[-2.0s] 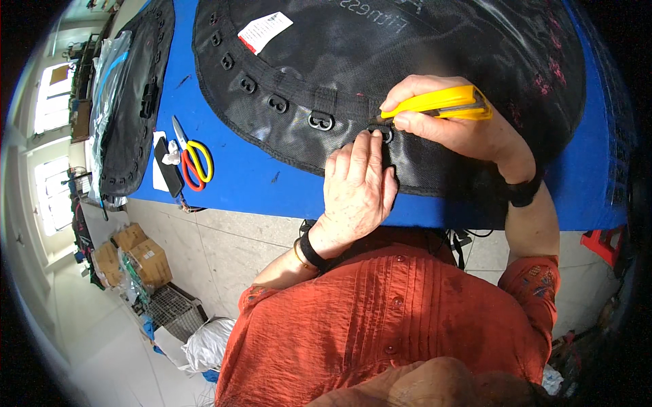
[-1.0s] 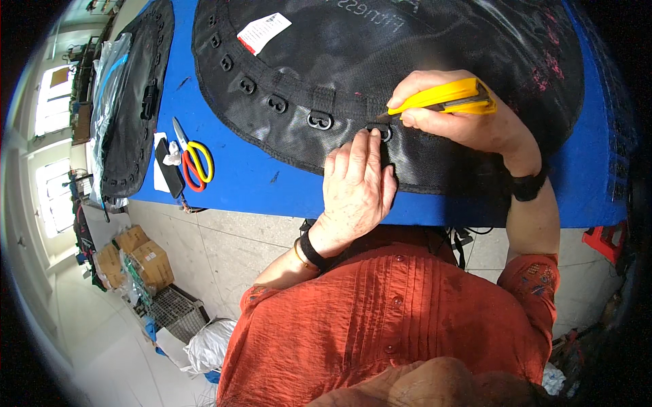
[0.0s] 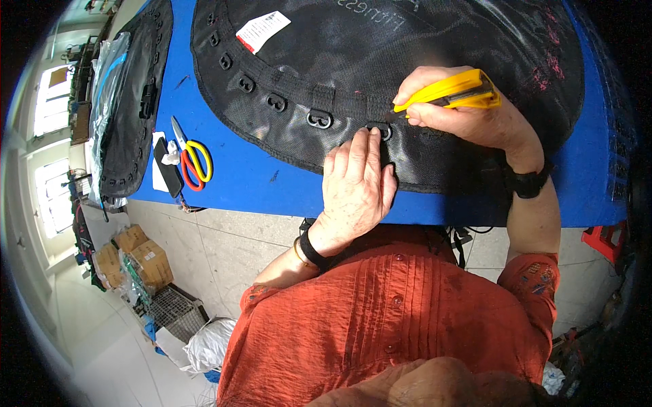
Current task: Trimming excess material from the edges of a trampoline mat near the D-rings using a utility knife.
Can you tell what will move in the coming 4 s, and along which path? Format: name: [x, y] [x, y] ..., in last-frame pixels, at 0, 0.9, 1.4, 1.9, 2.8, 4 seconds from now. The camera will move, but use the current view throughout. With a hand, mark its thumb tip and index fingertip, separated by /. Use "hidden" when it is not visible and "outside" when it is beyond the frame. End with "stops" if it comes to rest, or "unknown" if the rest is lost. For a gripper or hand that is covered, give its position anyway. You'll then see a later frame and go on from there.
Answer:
yellow utility knife: [448, 93] [434, 101] [432, 103] [431, 103] [438, 102] [448, 97]
right hand: [414, 119]/[406, 106] [398, 119]/[388, 107] [396, 120]/[385, 107] [395, 120]/[385, 108] [404, 125]/[399, 113] [412, 120]/[409, 110]

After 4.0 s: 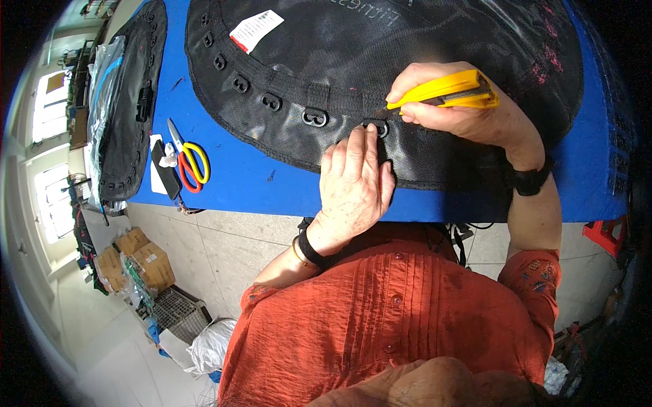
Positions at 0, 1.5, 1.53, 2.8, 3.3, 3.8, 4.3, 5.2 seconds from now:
yellow utility knife: [444, 92] [429, 92] [429, 92] [437, 93] [441, 91] [445, 87] [432, 89] [434, 90]
right hand: [409, 116]/[405, 106] [392, 115]/[379, 100] [392, 115]/[379, 100] [402, 116]/[395, 108] [407, 117]/[403, 107] [410, 115]/[405, 102] [396, 112]/[381, 100] [397, 113]/[392, 104]

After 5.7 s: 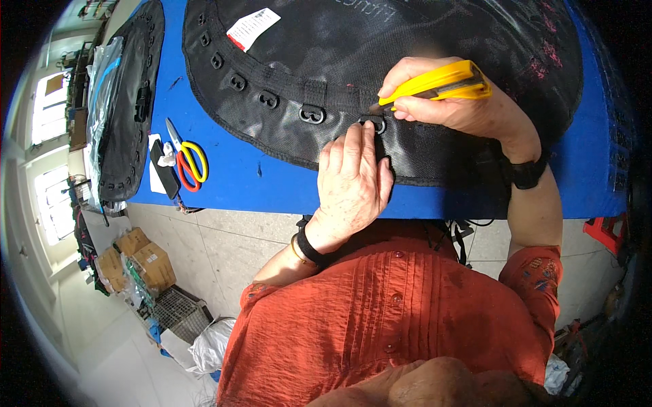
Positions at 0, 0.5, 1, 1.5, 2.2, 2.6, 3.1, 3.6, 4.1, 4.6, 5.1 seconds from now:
yellow utility knife: [436, 84] [439, 80] [441, 79] [430, 77] [407, 71] [405, 73] [409, 76] [419, 72] [418, 72] [426, 70] [428, 72]
left hand: [383, 163]/[369, 122] [383, 162]/[368, 122] [382, 162]/[369, 122] [372, 160]/[363, 122] [362, 160]/[354, 124] [363, 162]/[355, 125] [366, 163]/[356, 127] [371, 163]/[361, 125] [367, 163]/[361, 124] [372, 162]/[365, 123] [376, 162]/[368, 121]
right hand: [399, 110]/[389, 101] [402, 108]/[393, 97] [401, 106]/[394, 96] [392, 103]/[385, 98] [385, 95]/[377, 95] [380, 94]/[372, 96] [385, 97]/[376, 97] [389, 94]/[381, 92] [388, 91]/[380, 92] [391, 86]/[384, 87] [397, 92]/[387, 87]

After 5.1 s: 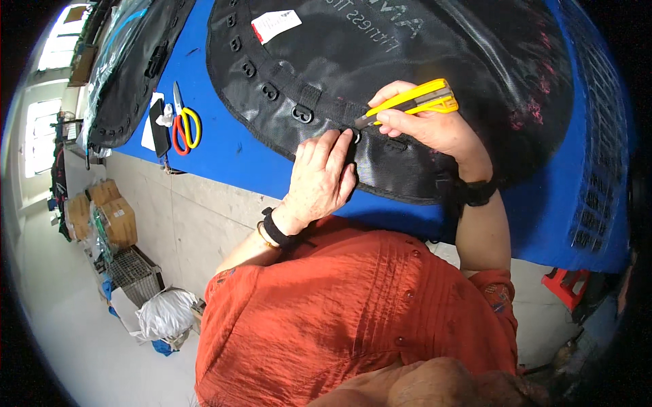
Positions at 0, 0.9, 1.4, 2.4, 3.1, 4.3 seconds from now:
yellow utility knife: [411, 103] [402, 111] [400, 114] [409, 112] [412, 109] [406, 110]
right hand: [378, 113]/[372, 107] [371, 123]/[363, 108] [369, 124]/[362, 111] [379, 126]/[372, 116] [381, 125]/[377, 114] [376, 122]/[369, 108]

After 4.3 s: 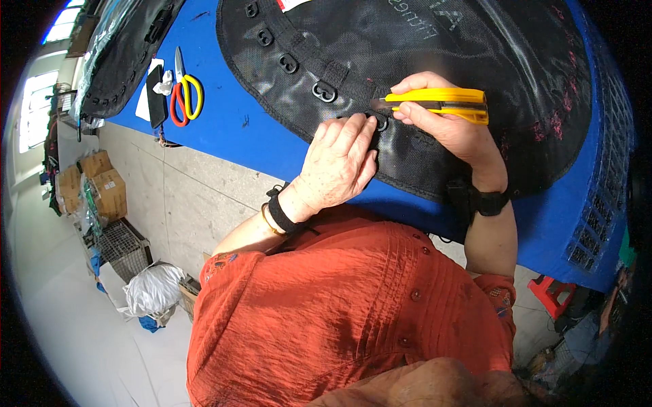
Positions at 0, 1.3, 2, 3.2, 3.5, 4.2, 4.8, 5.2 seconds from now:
yellow utility knife: [436, 102] [449, 100] [434, 102] [435, 104] [434, 105] [442, 105] [446, 106] [452, 104]
right hand: [403, 110]/[396, 94] [413, 111]/[409, 95] [402, 109]/[395, 94] [401, 107]/[394, 96] [400, 110]/[396, 98] [408, 113]/[404, 102] [411, 113]/[408, 103] [414, 112]/[411, 97]

